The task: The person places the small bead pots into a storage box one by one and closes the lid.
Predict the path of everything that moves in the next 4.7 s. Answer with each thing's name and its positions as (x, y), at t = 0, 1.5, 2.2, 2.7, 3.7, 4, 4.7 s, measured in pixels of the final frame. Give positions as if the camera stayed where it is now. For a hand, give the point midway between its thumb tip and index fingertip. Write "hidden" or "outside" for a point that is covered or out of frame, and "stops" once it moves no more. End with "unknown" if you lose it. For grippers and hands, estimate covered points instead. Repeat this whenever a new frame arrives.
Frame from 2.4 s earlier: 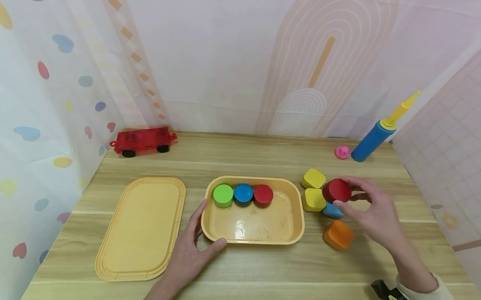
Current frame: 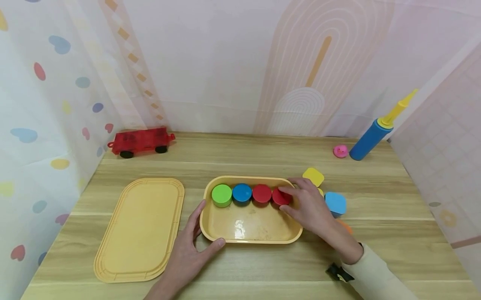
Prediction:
orange square bead pot: (346, 227) (346, 227) (346, 227) (338, 234) (342, 222) (332, 215) (286, 209)
right hand: (268, 198) (315, 206) (326, 221) (323, 229) (326, 219) (317, 212) (270, 208)

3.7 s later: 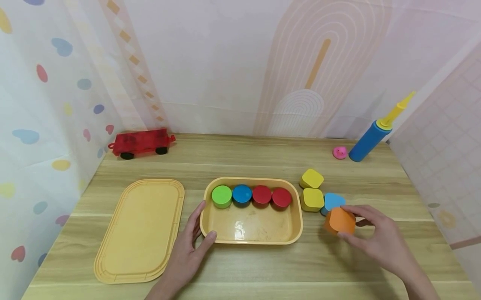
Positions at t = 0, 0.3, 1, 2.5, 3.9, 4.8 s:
orange square bead pot: (340, 222) (331, 215) (285, 209) (226, 222) (219, 225) (219, 225)
right hand: (325, 220) (316, 213) (269, 209) (213, 222) (218, 219) (262, 218)

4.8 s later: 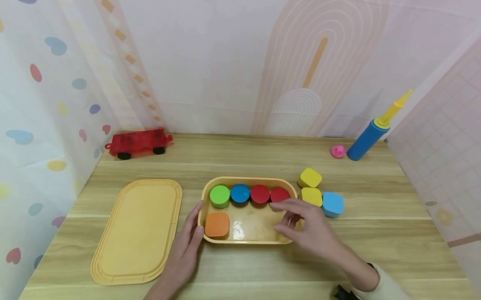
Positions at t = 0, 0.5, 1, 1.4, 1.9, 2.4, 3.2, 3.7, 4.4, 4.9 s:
light blue square bead pot: (333, 204) (333, 204) (333, 204) (333, 204) (332, 205) (331, 205) (341, 206) (346, 207) (327, 207) (296, 214)
right hand: (260, 217) (291, 212) (318, 203) (323, 198) (321, 201) (321, 202) (330, 204) (333, 204) (317, 206) (285, 212)

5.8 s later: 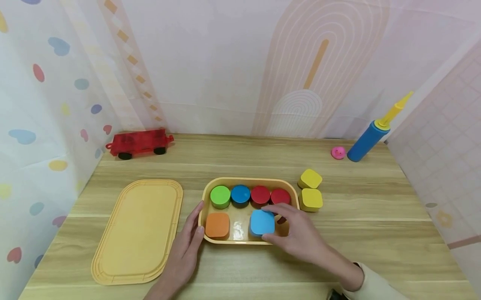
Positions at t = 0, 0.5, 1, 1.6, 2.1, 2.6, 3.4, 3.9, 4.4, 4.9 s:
light blue square bead pot: (262, 223) (251, 223) (246, 226) (241, 228) stops
right hand: (250, 222) (240, 221) (237, 224) (232, 223) (237, 220) (251, 213) (294, 200) (301, 198) (300, 199) (301, 205)

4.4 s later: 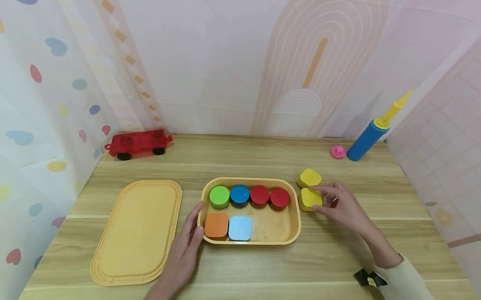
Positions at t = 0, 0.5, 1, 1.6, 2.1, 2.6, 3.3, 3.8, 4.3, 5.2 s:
yellow square bead pot: (310, 199) (313, 206) (313, 208) (322, 200) (316, 200) (292, 210) (271, 221) (265, 225) (263, 227) (263, 229)
right hand: (299, 198) (301, 205) (300, 206) (307, 198) (304, 197) (278, 209) (257, 219) (250, 224) (250, 225) (257, 218)

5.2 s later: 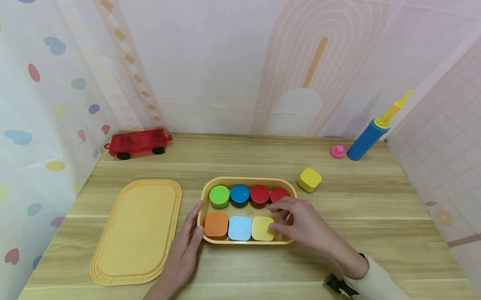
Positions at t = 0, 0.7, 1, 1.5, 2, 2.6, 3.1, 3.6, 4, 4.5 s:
yellow square bead pot: (309, 180) (309, 180) (309, 180) (309, 180) (309, 180) (309, 180) (312, 182) (310, 183) (295, 200) (289, 213)
right hand: (257, 218) (274, 201) (284, 193) (299, 179) (302, 176) (300, 179) (303, 180) (301, 183) (287, 200) (279, 213)

